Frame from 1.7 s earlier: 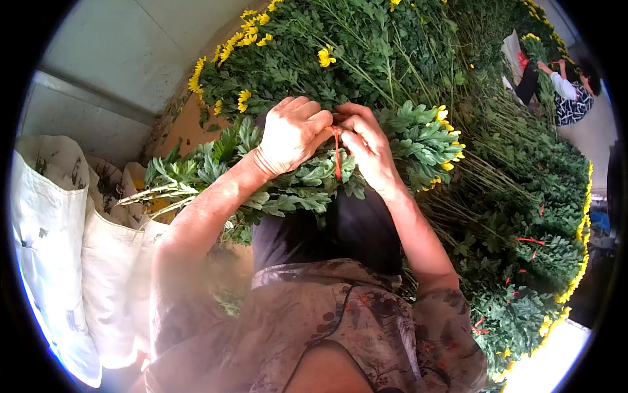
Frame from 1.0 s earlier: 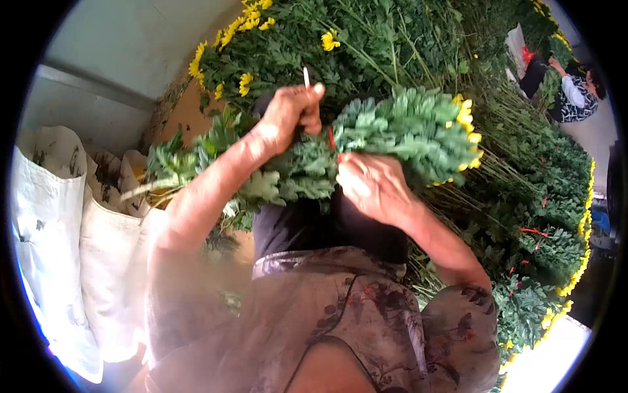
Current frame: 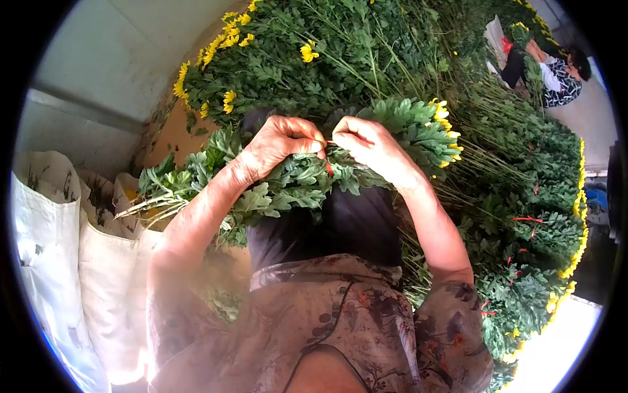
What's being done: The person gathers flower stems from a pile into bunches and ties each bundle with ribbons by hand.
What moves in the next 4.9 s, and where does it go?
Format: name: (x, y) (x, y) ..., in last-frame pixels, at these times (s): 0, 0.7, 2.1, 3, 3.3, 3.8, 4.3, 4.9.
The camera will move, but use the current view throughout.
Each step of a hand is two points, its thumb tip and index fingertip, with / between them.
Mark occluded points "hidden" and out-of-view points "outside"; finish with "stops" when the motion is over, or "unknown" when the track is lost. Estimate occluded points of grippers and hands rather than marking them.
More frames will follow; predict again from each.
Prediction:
bunch of yellow chrysanthemums: (314, 169) (310, 171) (245, 178) (311, 143) (310, 138) (423, 150) (578, 324) (459, 351)
red ribbon: (328, 162) (326, 171) (326, 159) (431, 123) (424, 123) (385, 128) (585, 203) (499, 369)
left hand: (322, 146)/(324, 146) (314, 154)/(320, 149) (272, 220)/(265, 172) (175, 181)/(175, 177) (186, 167)/(192, 170) (173, 143)/(180, 137) (166, 103)/(157, 93) (272, 97)/(278, 90)
right hand: (337, 138)/(339, 141) (329, 151)/(331, 142) (345, 197)/(326, 190) (435, 141)/(418, 125) (424, 137)/(405, 119) (411, 144)/(400, 128) (593, 245)/(590, 210) (503, 368)/(497, 377)

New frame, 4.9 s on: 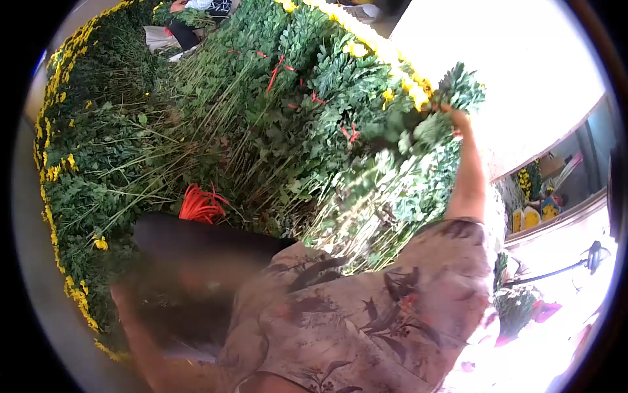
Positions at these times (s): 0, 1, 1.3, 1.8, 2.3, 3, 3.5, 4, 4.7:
bunch of yellow chrysanthemums: (407, 157) (407, 191) (272, 192) (272, 192) hidden hidden hidden hidden hidden
red ribbon: (444, 108) (404, 145) hidden hidden hidden hidden hidden hidden hidden
bunch of yellow chrysanthemums: hidden hidden hidden hidden (130, 301) (113, 321) (113, 312) (107, 314) (101, 312)
left hand: (129, 283)/(125, 275) (138, 299)/(131, 295) (177, 307)/(170, 298) (147, 308)/(143, 302) (127, 307)/(140, 304) (100, 318)/(104, 310) (99, 320)/(104, 308) (98, 323)/(110, 315) (95, 311)/(101, 307)
right hand: (442, 104)/(454, 111) (417, 141)/(416, 138) (189, 180)/(185, 165) (125, 241)/(124, 229) (135, 283)/(126, 279) (114, 254)/(115, 249) (139, 280)/(135, 279) (131, 288)/(131, 289) (93, 207)/(97, 204)

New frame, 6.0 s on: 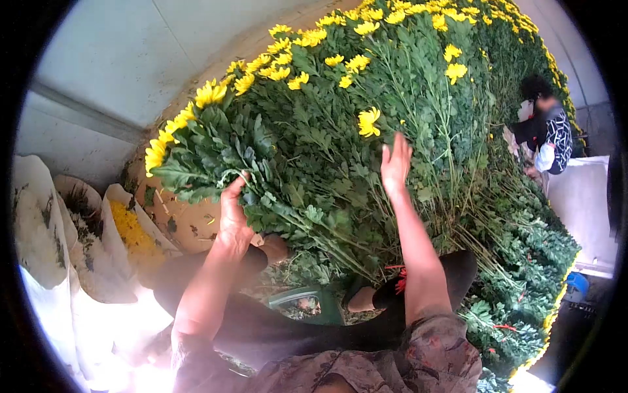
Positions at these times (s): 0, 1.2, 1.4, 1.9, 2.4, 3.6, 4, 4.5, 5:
bunch of yellow chrysanthemums: (250, 187) (254, 195) (253, 188) (263, 195) (234, 212) (262, 191) (263, 190) (260, 186) (260, 185)
left hand: (244, 171)/(258, 172) (251, 178)/(264, 179) (253, 175)/(265, 178) (238, 178)/(256, 173) (211, 191)/(232, 183) (266, 187)/(274, 179) (260, 196)/(270, 191) (247, 182)/(263, 175) (251, 179)/(264, 176)
right hand: (384, 147)/(395, 133) (377, 139)/(378, 131) (374, 171)/(373, 162) (332, 219)/(323, 201) (327, 185)/(330, 173) (288, 216)/(281, 191) (275, 219)/(274, 192) (323, 143)/(328, 130) (354, 176)/(349, 152)

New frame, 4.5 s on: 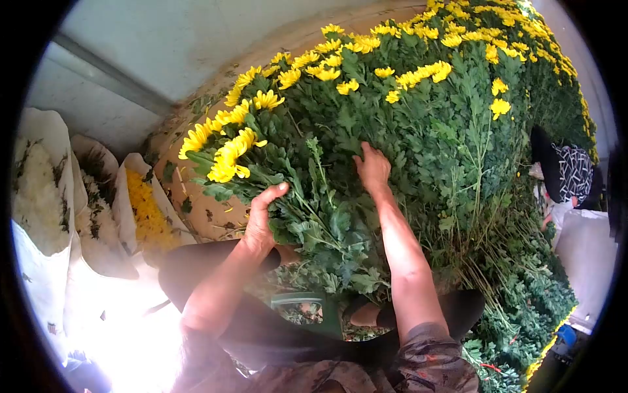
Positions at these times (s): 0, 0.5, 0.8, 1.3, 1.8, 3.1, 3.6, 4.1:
bunch of yellow chrysanthemums: (294, 192) (295, 192) (300, 190) (286, 201) (186, 279) (230, 205) (223, 212) (225, 194)
left hand: (283, 186)/(298, 180) (288, 184)/(300, 181) (288, 186)/(306, 179) (289, 206)/(295, 198) (150, 286)/(159, 279) (207, 182)/(223, 165) (204, 190)/(215, 168) (212, 173)/(222, 165)
right hand: (360, 155)/(367, 143) (390, 198)/(391, 174) (361, 224)/(353, 198) (338, 250)/(325, 231) (386, 221)/(393, 220) (491, 87)/(483, 81) (350, 211)/(365, 199) (383, 198)/(405, 168)

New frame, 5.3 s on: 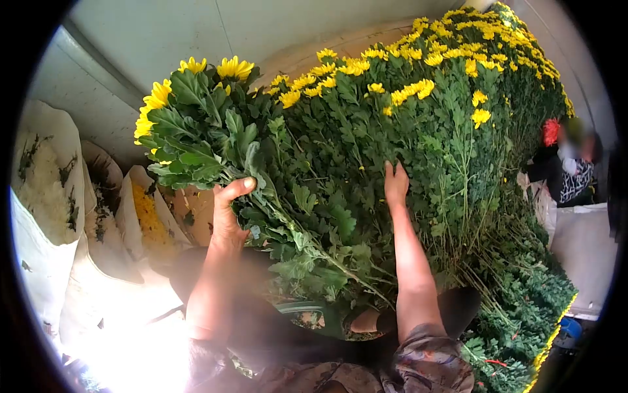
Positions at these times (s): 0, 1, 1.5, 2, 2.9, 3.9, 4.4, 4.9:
bunch of yellow chrysanthemums: (255, 182) (249, 192) (248, 188) (242, 190) (513, 370) (418, 322) (424, 331) (420, 319)
left hand: (245, 183)/(238, 164) (242, 190)/(236, 169) (242, 189)/(237, 175) (238, 219)/(245, 181) outside/(541, 356) (406, 333)/(443, 302) (406, 332)/(420, 280) (376, 315)/(404, 292)
right hand: (386, 165)/(394, 161) (335, 182)/(343, 162) (347, 154)/(352, 146) (292, 219)/(300, 174) outside/(418, 389) (420, 334)/(436, 324) (398, 373)/(430, 366) (423, 338)/(438, 326)

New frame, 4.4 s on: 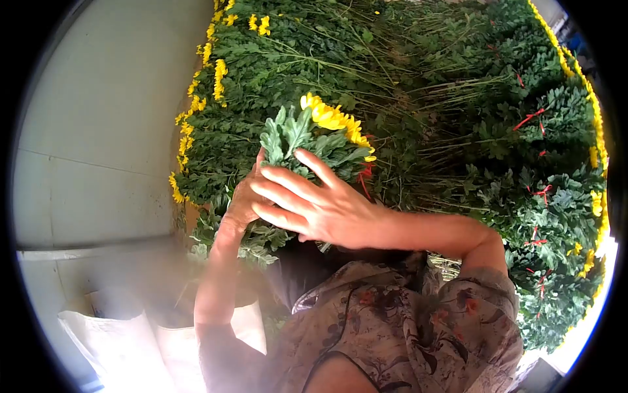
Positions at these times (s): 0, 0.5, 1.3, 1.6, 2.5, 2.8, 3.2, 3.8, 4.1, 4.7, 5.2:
bunch of yellow chrysanthemums: (285, 177) (300, 172) (275, 214) (275, 207) (211, 184) (212, 180) (207, 179) (254, 176) (277, 199) (283, 196) (265, 199)
red ribbon: hidden hidden hidden hidden (366, 119) (388, 118) (395, 54) (286, 217) (276, 169) (274, 158) (277, 167)
left hand: (291, 191)/(268, 154) (287, 203)/(264, 172) (259, 229)/(251, 210) (260, 229)/(256, 212) (217, 204)/(207, 187) (220, 204)/(208, 177) (210, 206)/(208, 190) (260, 187)/(249, 153) (299, 183)/(287, 164) (296, 173)/(298, 169) (283, 178)/(278, 172)
right hand: (301, 227)/(269, 195) (291, 182)/(269, 164) (291, 225)/(276, 203) (295, 227)/(280, 209) (365, 119)/(361, 121) (399, 112)/(393, 113) (401, 72)/(394, 71) (290, 222)/(281, 222) (257, 165)/(256, 167) (267, 154)/(271, 150) (274, 158)/(271, 158)

